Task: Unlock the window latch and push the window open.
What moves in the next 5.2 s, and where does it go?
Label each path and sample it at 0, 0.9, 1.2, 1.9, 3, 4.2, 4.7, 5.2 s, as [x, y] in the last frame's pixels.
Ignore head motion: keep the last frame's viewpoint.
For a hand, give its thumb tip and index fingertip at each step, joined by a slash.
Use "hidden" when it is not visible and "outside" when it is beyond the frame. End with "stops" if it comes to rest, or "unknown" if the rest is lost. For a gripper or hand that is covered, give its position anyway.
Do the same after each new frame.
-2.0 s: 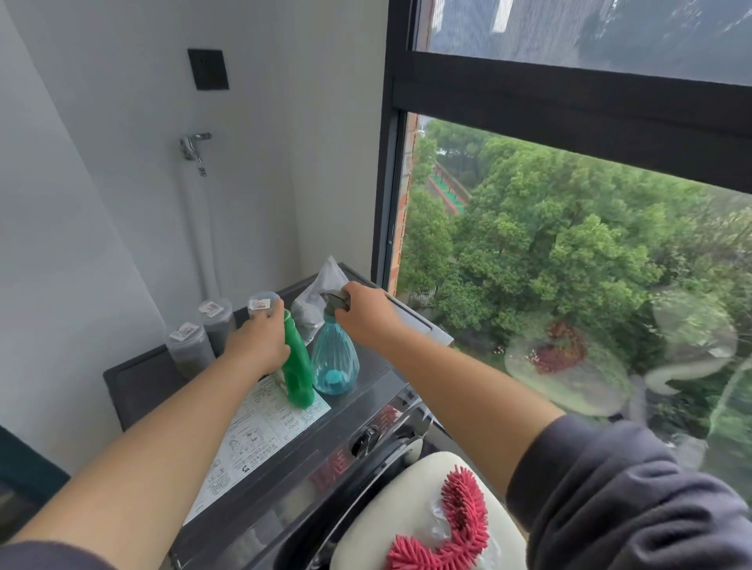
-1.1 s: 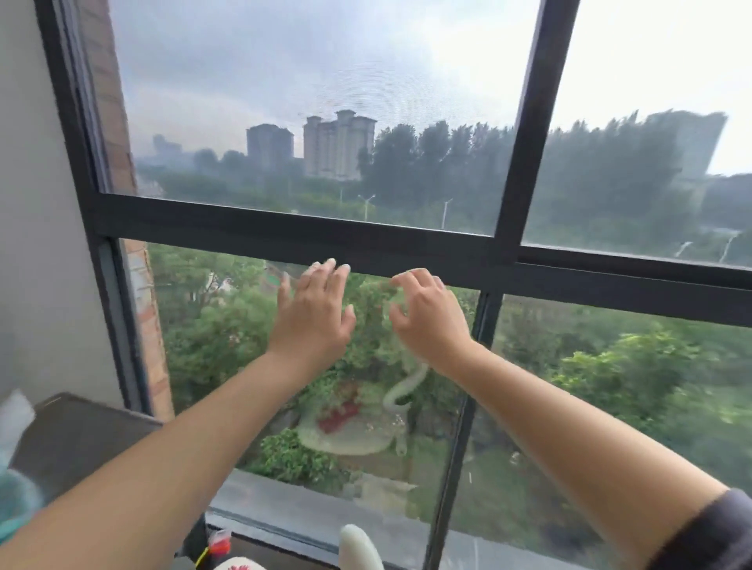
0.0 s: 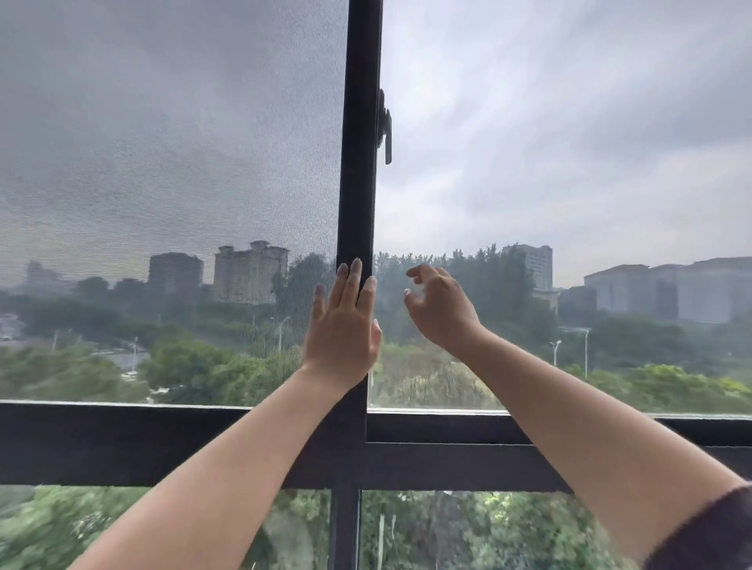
left hand: [371, 317]/[369, 270] [370, 209]/[364, 160] [373, 197]/[367, 149] [373, 198]/[366, 145] [373, 199]/[365, 146] [413, 247]/[411, 207] [562, 360]/[575, 319] [676, 393]/[693, 362]
right hand: [409, 288]/[409, 271] [399, 160]/[394, 139] [392, 163]/[386, 122] [385, 140]/[374, 117] [388, 82]/[390, 97] [459, 242]/[449, 243] [618, 362]/[608, 347] outside

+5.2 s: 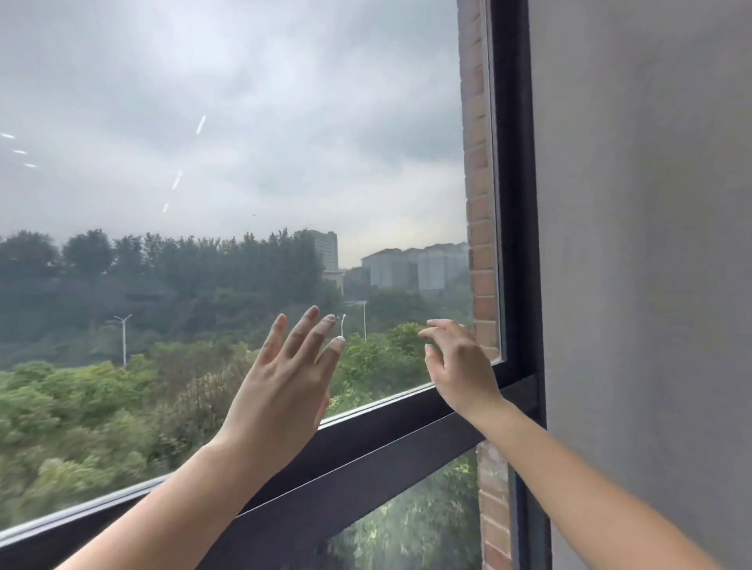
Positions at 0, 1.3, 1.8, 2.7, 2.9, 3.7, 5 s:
dark-framed sliding window pane: [253, 223] [338, 243] [331, 247] [300, 262] [293, 260] [271, 248] [181, 247]
left hand: [309, 399]/[328, 349] [383, 362]/[392, 319] [409, 361]/[420, 320] [378, 365]/[385, 325] [369, 368]/[381, 324] [356, 371]/[368, 327] [239, 394]/[254, 339]
right hand: [431, 347]/[421, 338] [493, 328]/[513, 318] [493, 328]/[514, 323] [482, 326]/[476, 332] [478, 314]/[473, 318] [473, 247]/[464, 276] [406, 251]/[394, 279]

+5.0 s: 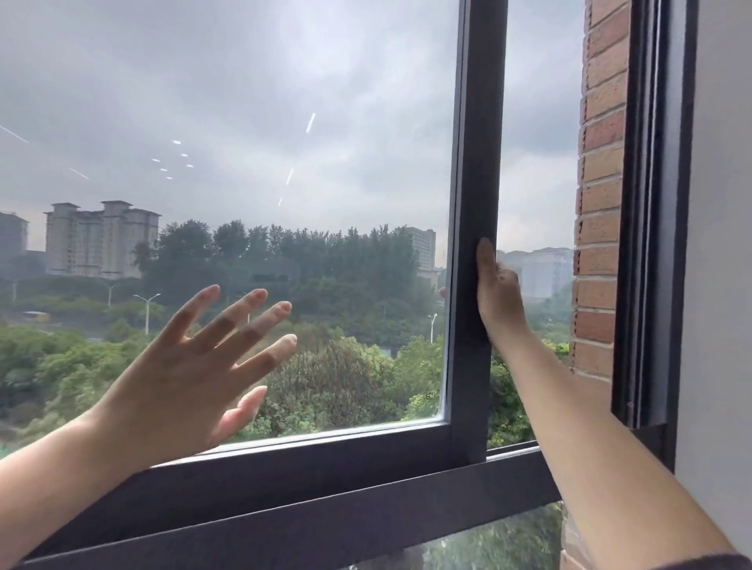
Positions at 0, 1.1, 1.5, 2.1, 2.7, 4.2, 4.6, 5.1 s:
dark-framed sliding window pane: [235, 223] [114, 211] [54, 199] [7, 210] outside outside outside outside
left hand: [263, 381]/[287, 324] [210, 342]/[219, 270] [209, 336]/[210, 257] [215, 332]/[210, 260] [143, 332]/[140, 248] [14, 322]/[13, 236] outside outside
right hand: [479, 241]/[462, 275] [407, 237]/[398, 275] [350, 233]/[348, 279] [330, 231]/[327, 276] [254, 222]/[247, 261] [81, 199]/[109, 238] [72, 204]/[80, 228] [2, 201]/outside

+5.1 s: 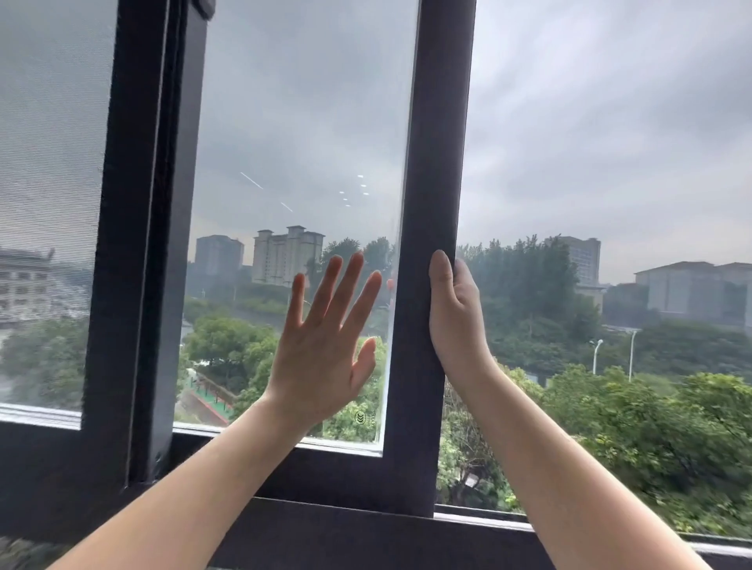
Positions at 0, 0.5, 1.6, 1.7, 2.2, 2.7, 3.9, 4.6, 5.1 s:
dark-framed sliding window pane: [294, 223] [280, 210] [256, 225] [254, 225] [249, 227] [235, 222] [213, 225] [214, 221] [201, 219]
left hand: [369, 336]/[372, 273] [318, 326]/[326, 267] [169, 244]/[131, 173] [171, 244]/[131, 173] [178, 244]/[132, 172] [178, 243]/[133, 173] [158, 227]/[130, 173] [142, 238]/[130, 180] [144, 237]/[131, 182]
right hand: [439, 252]/[421, 275] [397, 247]/[382, 267] [339, 239]/[333, 268] [335, 239]/[329, 267] [318, 244]/[311, 269] [269, 238]/[266, 264] [227, 245]/[218, 265] [217, 248]/[210, 251] [201, 247]/[189, 261]

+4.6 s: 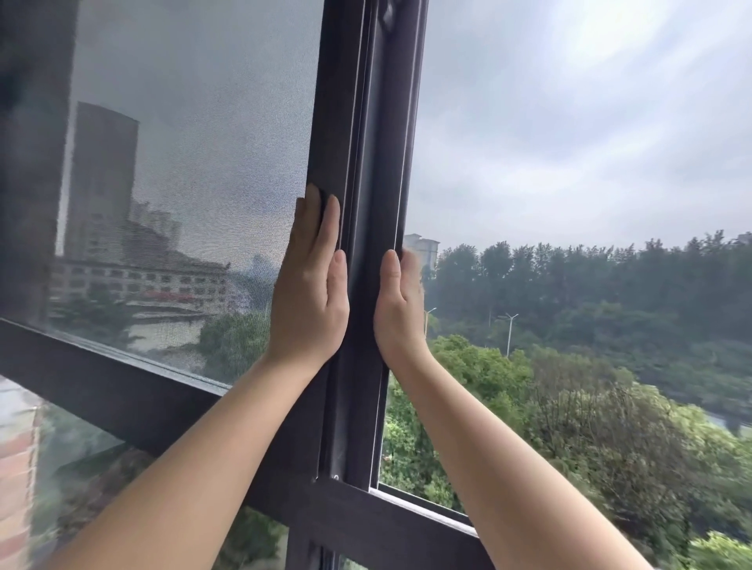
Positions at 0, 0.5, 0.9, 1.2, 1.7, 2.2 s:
left hand: [334, 247]/[327, 195] [337, 247]/[327, 197] [340, 248]/[327, 198] [357, 246]/[342, 197] [341, 251]/[326, 198] [341, 251]/[326, 199]
right hand: [391, 255]/[382, 258] [376, 255]/[363, 268] [384, 262]/[366, 269] [382, 264]/[371, 269] [383, 264]/[378, 257] [380, 263]/[382, 255]

